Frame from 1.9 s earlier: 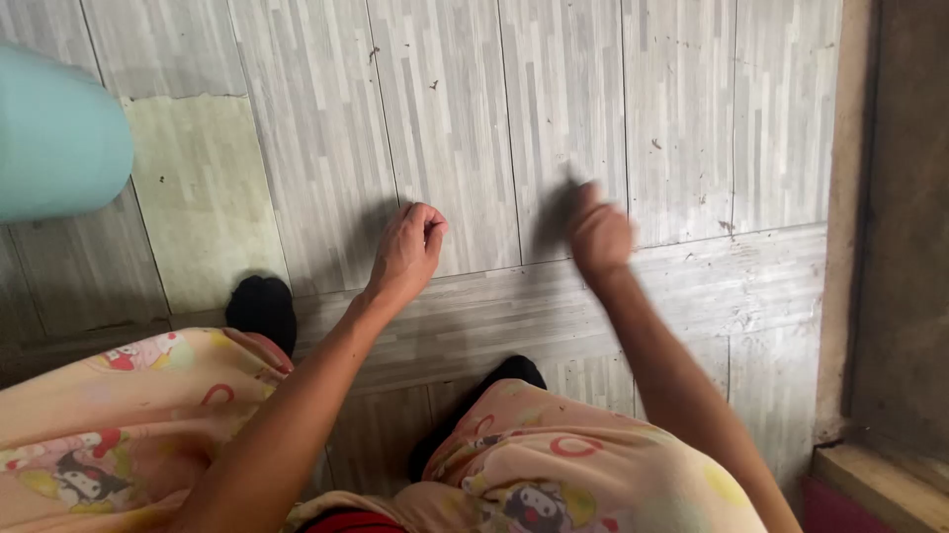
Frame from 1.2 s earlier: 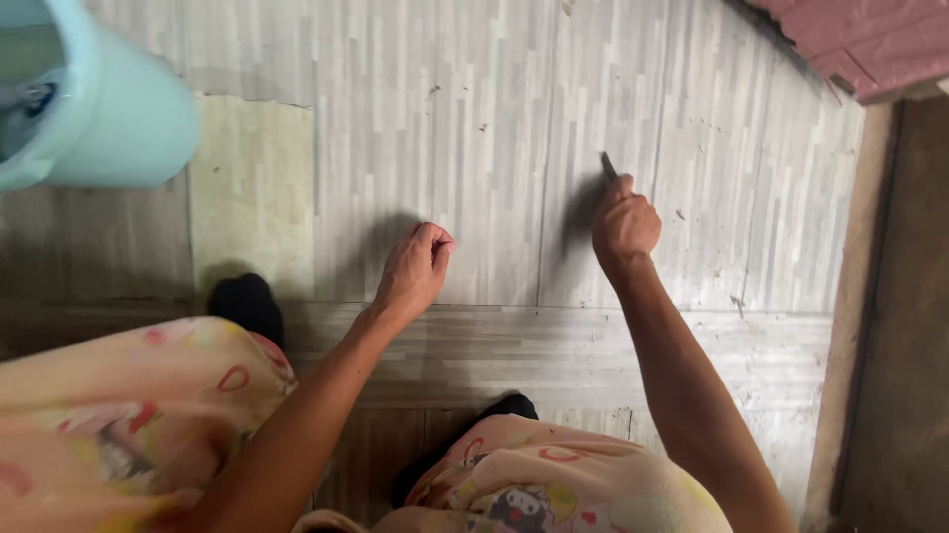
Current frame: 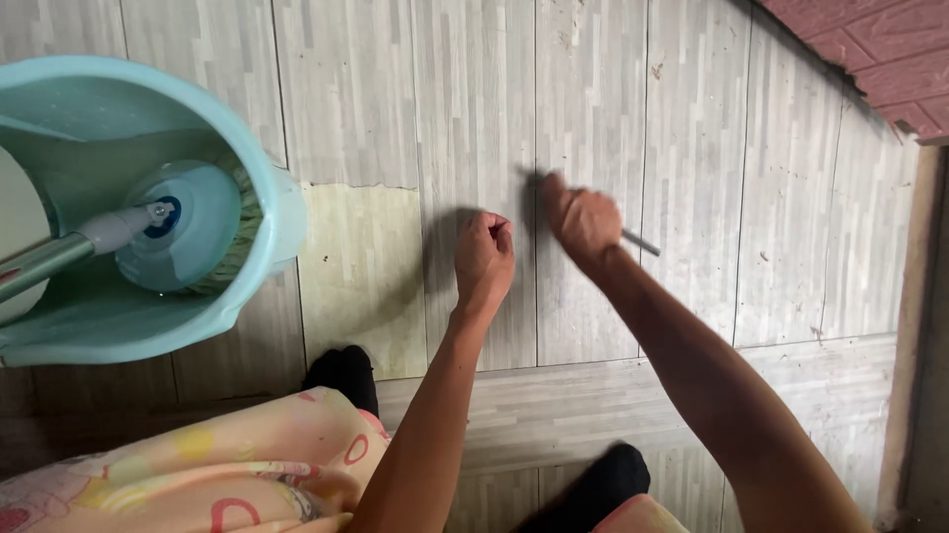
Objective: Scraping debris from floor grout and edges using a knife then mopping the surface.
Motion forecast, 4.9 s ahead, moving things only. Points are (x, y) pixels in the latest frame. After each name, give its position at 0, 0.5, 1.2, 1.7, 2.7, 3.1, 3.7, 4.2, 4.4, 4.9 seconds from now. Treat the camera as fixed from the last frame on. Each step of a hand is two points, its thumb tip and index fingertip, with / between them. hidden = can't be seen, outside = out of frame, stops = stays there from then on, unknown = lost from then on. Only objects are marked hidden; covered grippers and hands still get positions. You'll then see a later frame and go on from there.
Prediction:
metal table knife: (589, 212) (595, 207) (478, 206) (418, 249) (416, 179) (419, 238) (427, 236) (392, 275) (391, 264) (281, 304)
spin mop with steel handle and blue head: (82, 244) (82, 244) (82, 244) (82, 244) (82, 244) (82, 244) (82, 244) (82, 244) (82, 244) outside
left hand: (507, 224)/(504, 226) (509, 225)/(505, 228) (376, 266)/(389, 262) (311, 311)/(320, 309) (278, 280)/(283, 267) (307, 270)/(314, 265) (232, 355)/(234, 351) (225, 241)/(243, 240) (235, 219)/(244, 215) outside
right hand: (558, 190)/(566, 198) (558, 188)/(570, 192) (460, 196)/(463, 190) (369, 255)/(366, 242) (366, 179)/(381, 187) (358, 239)/(364, 233) (401, 251)/(409, 246) (384, 288)/(385, 285) (338, 291)/(335, 277) (257, 309)/(266, 307)

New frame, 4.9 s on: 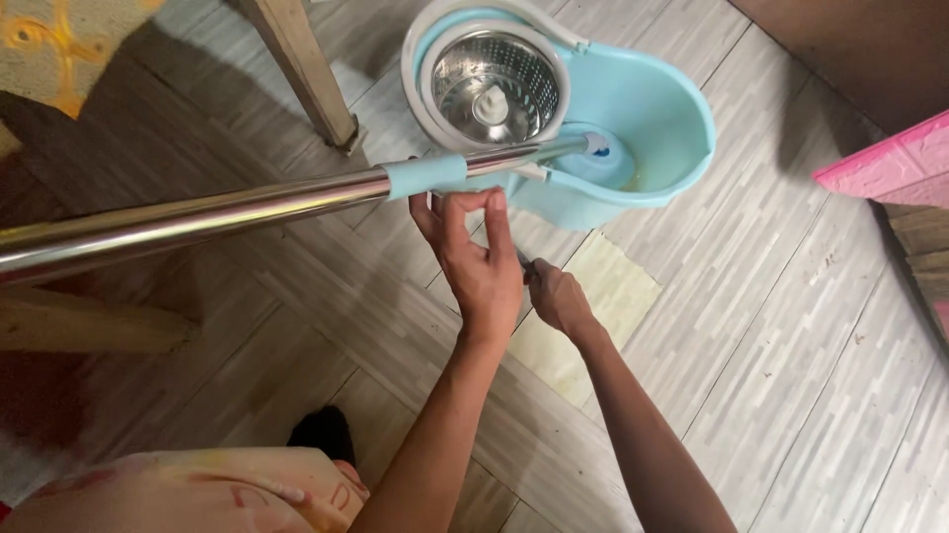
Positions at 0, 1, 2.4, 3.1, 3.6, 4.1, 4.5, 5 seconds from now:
metal table knife: (546, 284) (565, 254) (534, 258) (545, 254) (558, 264) (551, 278) (478, 265) (399, 216)
spin mop with steel handle and blue head: (408, 179) outside outside outside outside (592, 114) stops
left hand: (496, 197)/(487, 200) outside outside outside (594, 4)/outside (506, 109)/(495, 105) (407, 195)/(396, 199) (339, 261)/(340, 266)
right hand: (533, 275)/(531, 280) (555, 244)/(545, 252) (527, 255)/(519, 261) (539, 260)/(532, 264) (549, 246)/(539, 252) (538, 256)/(529, 263) (475, 269)/(476, 268) (386, 205)/(386, 193)

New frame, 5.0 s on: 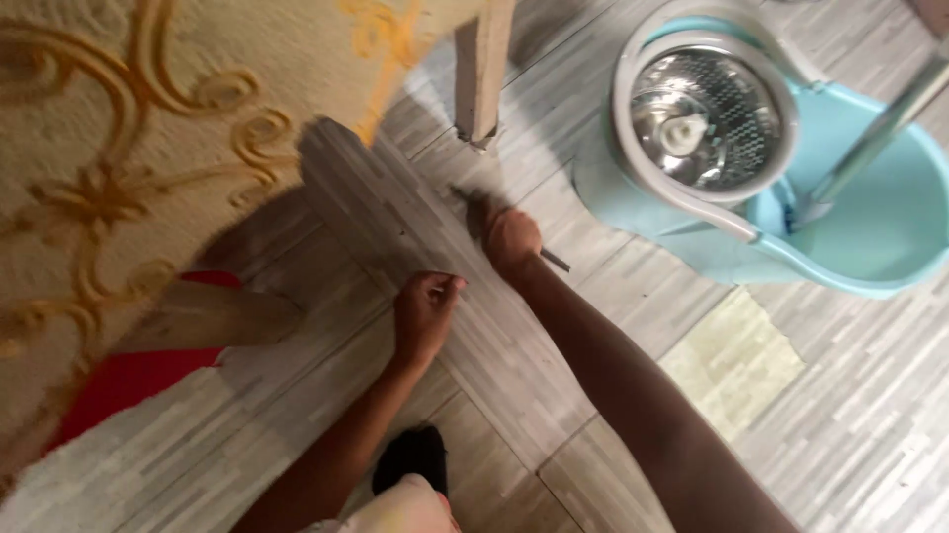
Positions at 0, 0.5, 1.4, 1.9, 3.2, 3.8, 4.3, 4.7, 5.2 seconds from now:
metal table knife: (510, 230) (503, 216) (483, 255) (475, 263) (495, 305) (688, 357) (570, 435) (665, 415) (688, 432)
left hand: (460, 285)/(457, 287) (470, 284)/(465, 287) (453, 297)/(448, 302) (424, 296)/(420, 302) (425, 281)/(420, 287) (530, 317)/(517, 319) (543, 330)/(533, 332) (544, 312)/(531, 312) (569, 340)/(558, 338)
right hand: (499, 217)/(499, 201) (486, 206)/(494, 211) (446, 245)/(453, 238) (454, 252)/(458, 244) (478, 290)/(486, 285) (673, 326)/(670, 338) (563, 405)/(559, 400) (636, 393)/(639, 390) (645, 400)/(653, 405)

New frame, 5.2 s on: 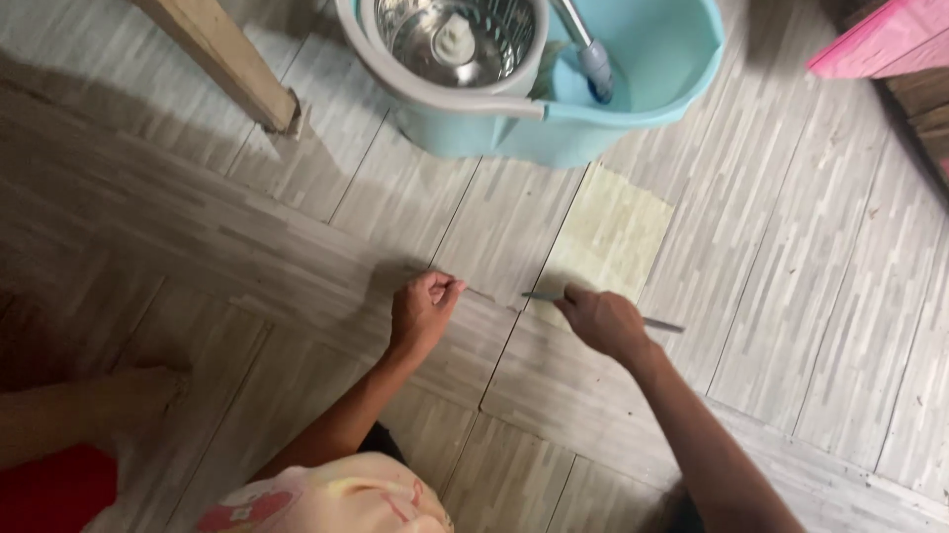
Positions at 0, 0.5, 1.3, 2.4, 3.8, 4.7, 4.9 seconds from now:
metal table knife: (602, 311) (584, 298) (574, 317) (574, 237) (781, 309) (797, 396) (858, 414)
left hand: (462, 278)/(455, 281) (446, 287)/(440, 289) (452, 291)/(446, 294) (475, 261)/(466, 260) (749, 292)/(738, 302) (797, 352)/(786, 350) (798, 349)/(786, 347)
right hand: (556, 300)/(567, 302) (536, 304)/(543, 303) (548, 315)/(543, 309) (550, 216)/(556, 237) (786, 311)/(781, 297) (814, 399)/(817, 389) (850, 411)/(842, 414)

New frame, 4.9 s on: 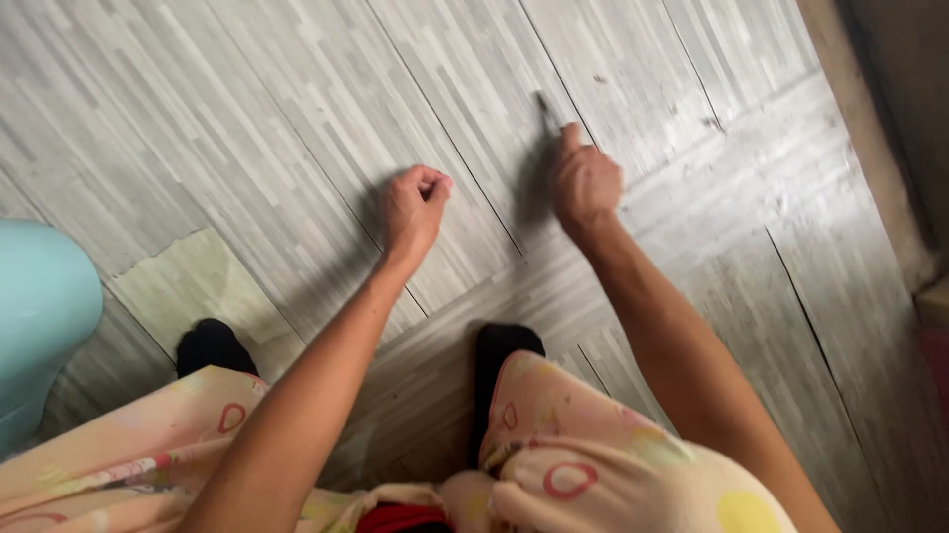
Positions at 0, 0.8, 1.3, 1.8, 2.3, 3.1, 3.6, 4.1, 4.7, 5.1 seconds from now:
metal table knife: (569, 145) (599, 125) (749, 175) (738, 196) (679, 211) (721, 218) (772, 183) (742, 197) (811, 299) (770, 295)
left hand: (448, 181)/(444, 186) (527, 125)/(531, 131) (589, 122)/(578, 127) (642, 108)/(635, 108) (637, 96)/(631, 96) stops
right hand: (559, 154)/(563, 157) (611, 108)/(614, 105) (719, 154)/(714, 176) (721, 160)/(725, 182) (684, 170)/(681, 199) (727, 186)/(724, 210) (741, 164)/(744, 184) (722, 174)/(728, 187) (809, 284)/(794, 300) (771, 246)/(766, 274)

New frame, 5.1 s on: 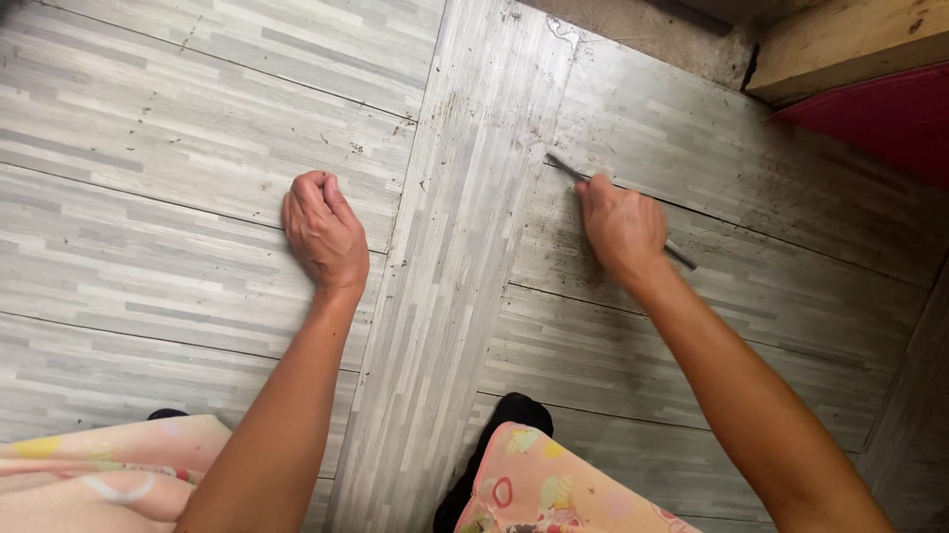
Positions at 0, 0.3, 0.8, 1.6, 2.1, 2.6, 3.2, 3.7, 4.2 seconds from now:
metal table knife: (620, 210) (624, 205) (666, 270) (540, 348) (522, 339) outside outside (682, 77) outside
left hand: (328, 175)/(323, 180) (333, 180)/(327, 183) (333, 175)/(328, 181) (401, 207)/(416, 210) (534, 267)/(529, 267) (499, 111)/(471, 72) (614, 32)/outside outside outside
right hand: (585, 167)/(605, 189) (589, 175)/(608, 190) (659, 259)/(665, 272) (542, 306)/(535, 344) (540, 315)/(527, 352) outside outside (675, 82)/(690, 83) outside/(687, 10)

